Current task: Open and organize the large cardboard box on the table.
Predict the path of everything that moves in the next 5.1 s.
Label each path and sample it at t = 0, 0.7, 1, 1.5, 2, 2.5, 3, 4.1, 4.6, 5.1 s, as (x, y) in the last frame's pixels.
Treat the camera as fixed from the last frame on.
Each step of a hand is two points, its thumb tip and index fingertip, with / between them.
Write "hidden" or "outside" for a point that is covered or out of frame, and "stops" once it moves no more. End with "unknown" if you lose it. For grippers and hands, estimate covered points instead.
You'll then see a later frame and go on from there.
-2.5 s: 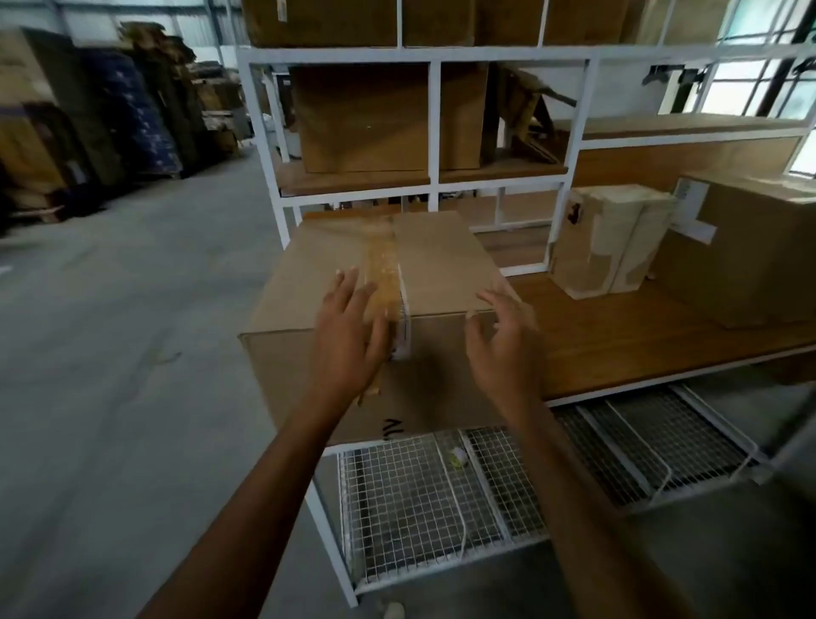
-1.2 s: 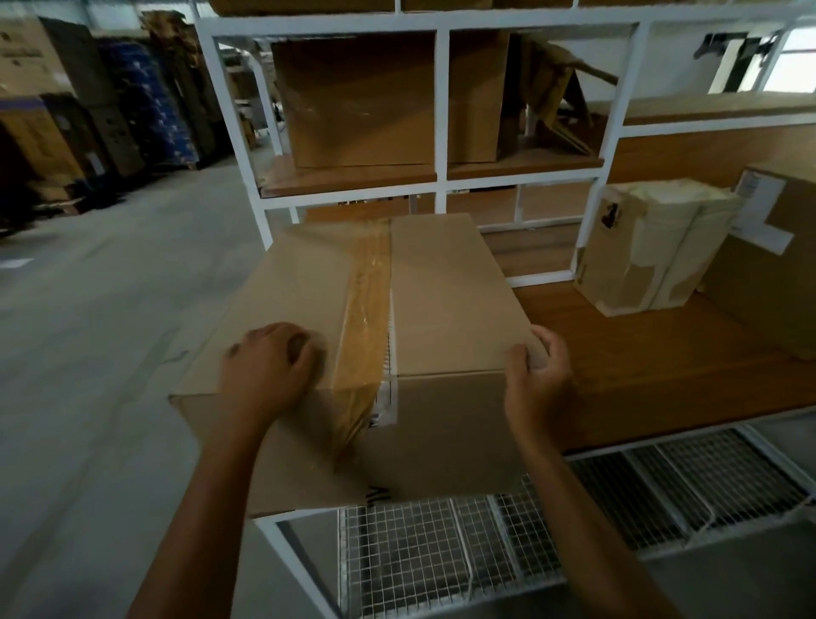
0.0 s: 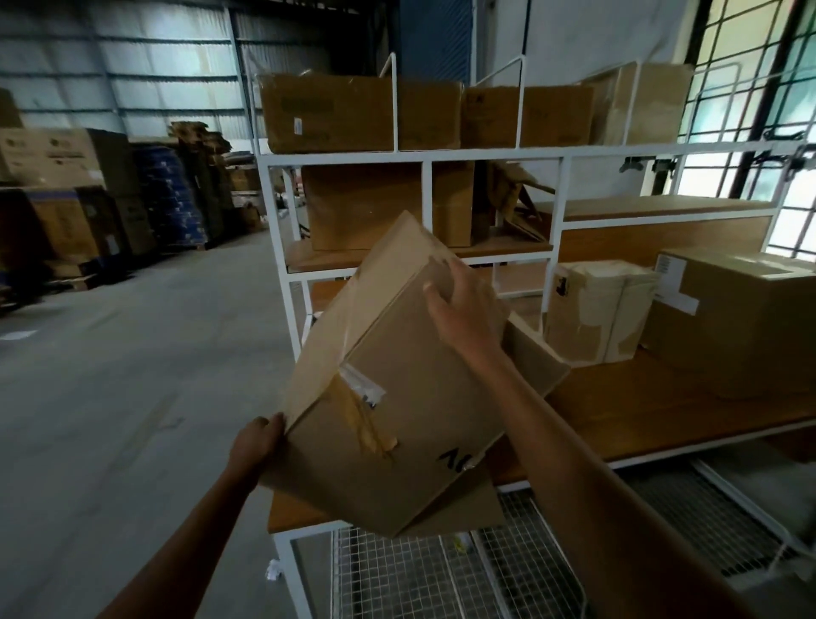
large brown cardboard box with orange tape: (402, 383) (347, 385) (359, 380) (390, 368) (390, 393) (384, 389) (365, 396) (376, 388) (384, 391) (384, 395)
left hand: (279, 409)/(282, 431) (247, 291)/(233, 279) (229, 298)/(223, 287) (237, 385)/(247, 392) (252, 381)/(253, 369) (357, 370)/(353, 361) (422, 340)/(411, 344) (417, 399)/(421, 382) (395, 457)/(395, 437) (320, 382)/(319, 375)
right hand: (428, 278)/(446, 253) (386, 279)/(404, 270) (369, 260)/(406, 238) (336, 349)/(365, 304) (291, 425)/(314, 377) (409, 373)/(424, 373) (467, 362)/(485, 357) (524, 362)/(502, 371) (455, 438)/(453, 405) (321, 383)/(307, 367)

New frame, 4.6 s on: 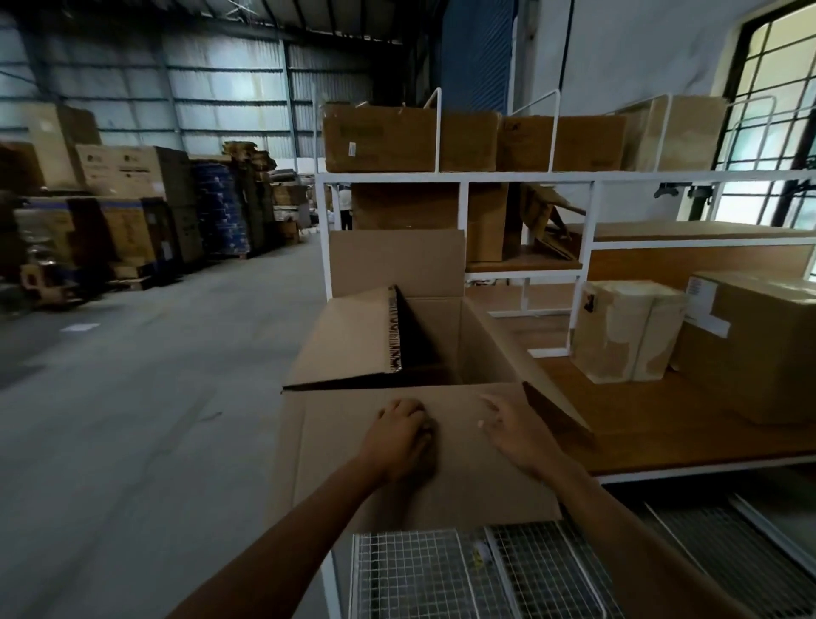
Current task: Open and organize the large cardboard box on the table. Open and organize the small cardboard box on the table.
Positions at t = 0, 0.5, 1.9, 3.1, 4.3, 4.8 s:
left hand: (427, 432)/(428, 418) (366, 365)/(364, 361) (318, 429)/(298, 396) (686, 498)/(667, 462) (691, 375)/(673, 357) (658, 310)/(646, 299)
right hand: (481, 420)/(481, 393) (366, 367)/(354, 353) (325, 437)/(342, 396) (734, 535)/(759, 513) (725, 371)/(723, 357) (686, 314)/(687, 302)

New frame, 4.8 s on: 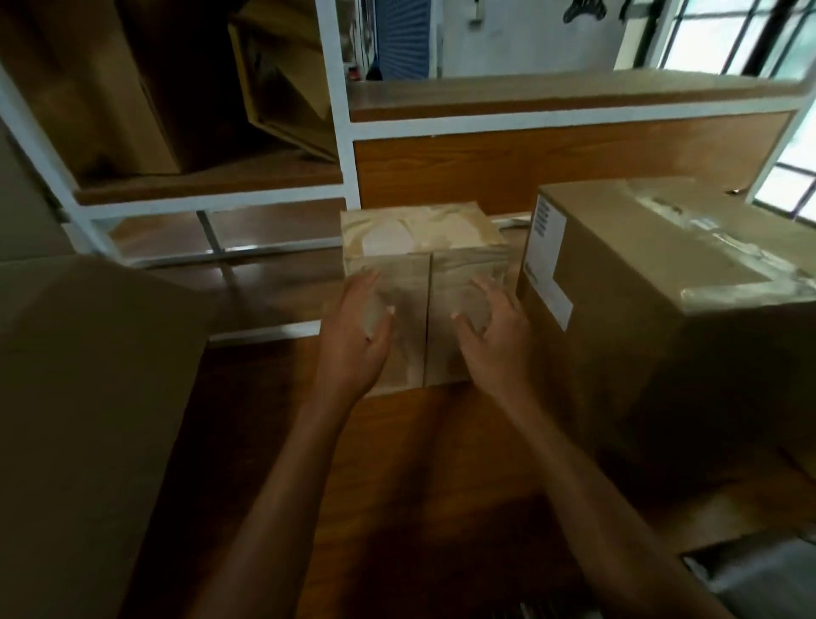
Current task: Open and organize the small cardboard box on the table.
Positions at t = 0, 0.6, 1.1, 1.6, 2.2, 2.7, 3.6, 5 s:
small pale taped cardboard box: (423, 296) (421, 296) (434, 304) (418, 389) (409, 399) (414, 397) (426, 433) (395, 411)
left hand: (392, 306)/(379, 274) (389, 218)/(362, 204) (402, 249)/(345, 216) (320, 391)/(345, 387) (367, 418)/(357, 397) (390, 330)/(376, 306) (388, 309)/(369, 320) (289, 402)/(288, 414)
right hand: (456, 309)/(473, 274) (440, 212)/(478, 204) (479, 252)/(517, 223) (478, 422)/(529, 358) (449, 406)/(455, 398) (414, 334)/(427, 312) (412, 315)/(432, 306) (292, 458)/(290, 419)

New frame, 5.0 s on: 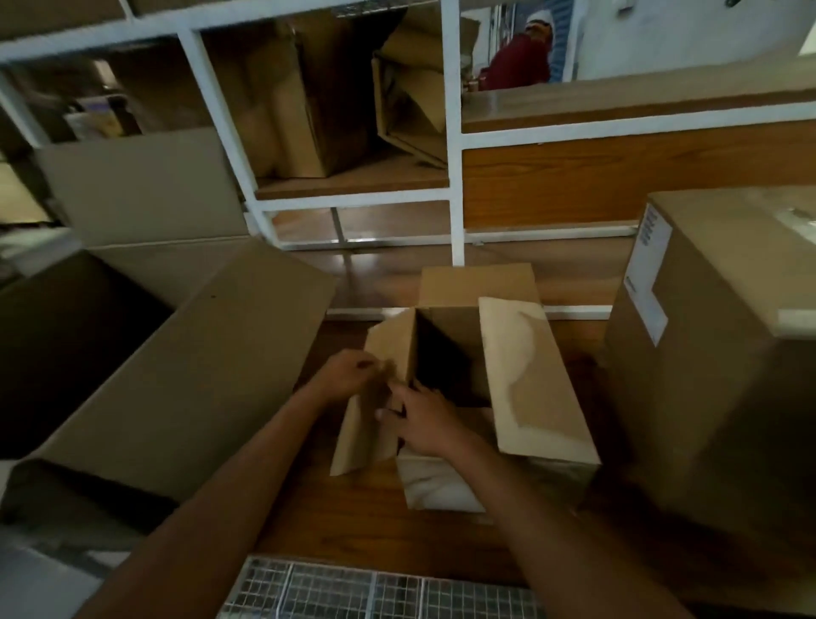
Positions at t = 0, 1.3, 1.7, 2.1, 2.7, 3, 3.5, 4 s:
small pale taped cardboard box: (469, 396) (452, 393) (450, 392) (448, 409) (449, 401) (439, 412) (443, 398) (434, 405)
left hand: (380, 366)/(378, 377) (395, 345)/(397, 342) (413, 347)/(406, 367) (388, 358)/(400, 362) (432, 470)/(404, 466) (416, 401)/(408, 394) (391, 331)/(388, 292) (400, 311)/(399, 309)
right hand: (376, 409)/(379, 380) (508, 386)/(527, 356) (484, 364)/(493, 355) (518, 353)/(504, 360) (488, 460)/(492, 467) (483, 411)/(489, 427) (468, 345)/(481, 296) (480, 309)/(481, 295)

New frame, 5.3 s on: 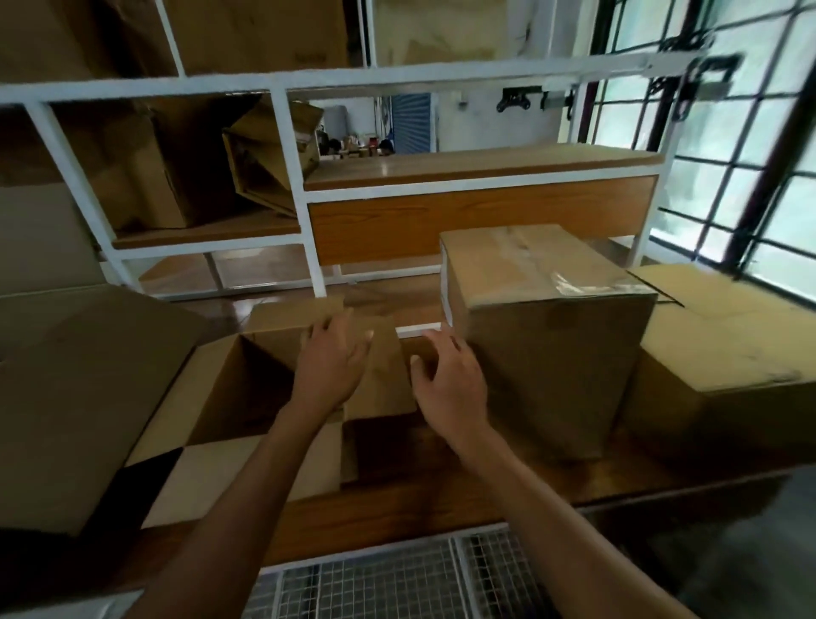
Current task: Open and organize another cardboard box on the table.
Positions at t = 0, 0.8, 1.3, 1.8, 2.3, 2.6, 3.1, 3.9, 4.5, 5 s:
brown cardboard box with white shipping label: (542, 334) (542, 334) (528, 326) (532, 338) (607, 341) (616, 403) (594, 399) (533, 337) (532, 333) (573, 310)
left hand: (370, 329)/(351, 312) (491, 238)/(483, 233) (484, 230)/(451, 219) (485, 234)/(446, 224) (550, 217)/(479, 165) (580, 305)/(509, 252) (526, 342)/(504, 343) (472, 247)/(436, 239) (472, 236)/(462, 250) (505, 177)/(500, 191)
right hand: (413, 355)/(422, 327) (545, 234)/(546, 228) (529, 238)/(542, 235) (552, 244)/(567, 239) (646, 249)/(688, 181) (654, 354)/(734, 233) (663, 386)/(708, 333) (554, 256)/(564, 229) (545, 242)/(557, 242) (605, 211)/(637, 177)

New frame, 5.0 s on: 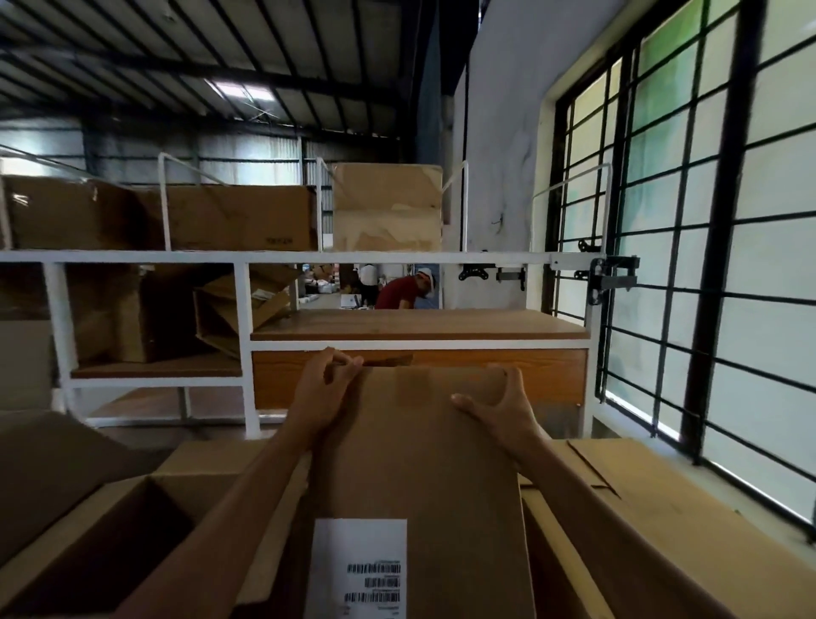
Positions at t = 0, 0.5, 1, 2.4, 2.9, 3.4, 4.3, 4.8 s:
brown cardboard box with white shipping label: (418, 498) (428, 614) (431, 599) (410, 585) outside outside (417, 604) (402, 503)
left hand: (358, 358)/(358, 369) (364, 510)/(359, 485) (418, 505)/(421, 451) (291, 398)/(303, 411) (387, 616)/(386, 559) (408, 533)/(396, 558) (409, 511)/(393, 540) (387, 425)/(381, 411)
right hand: (452, 396)/(494, 364) (474, 568)/(518, 499) (448, 530)/(451, 494) (353, 433)/(370, 397) (403, 576)/(411, 571) (423, 544)/(405, 482) (495, 516)/(504, 502) (438, 443)/(443, 417)

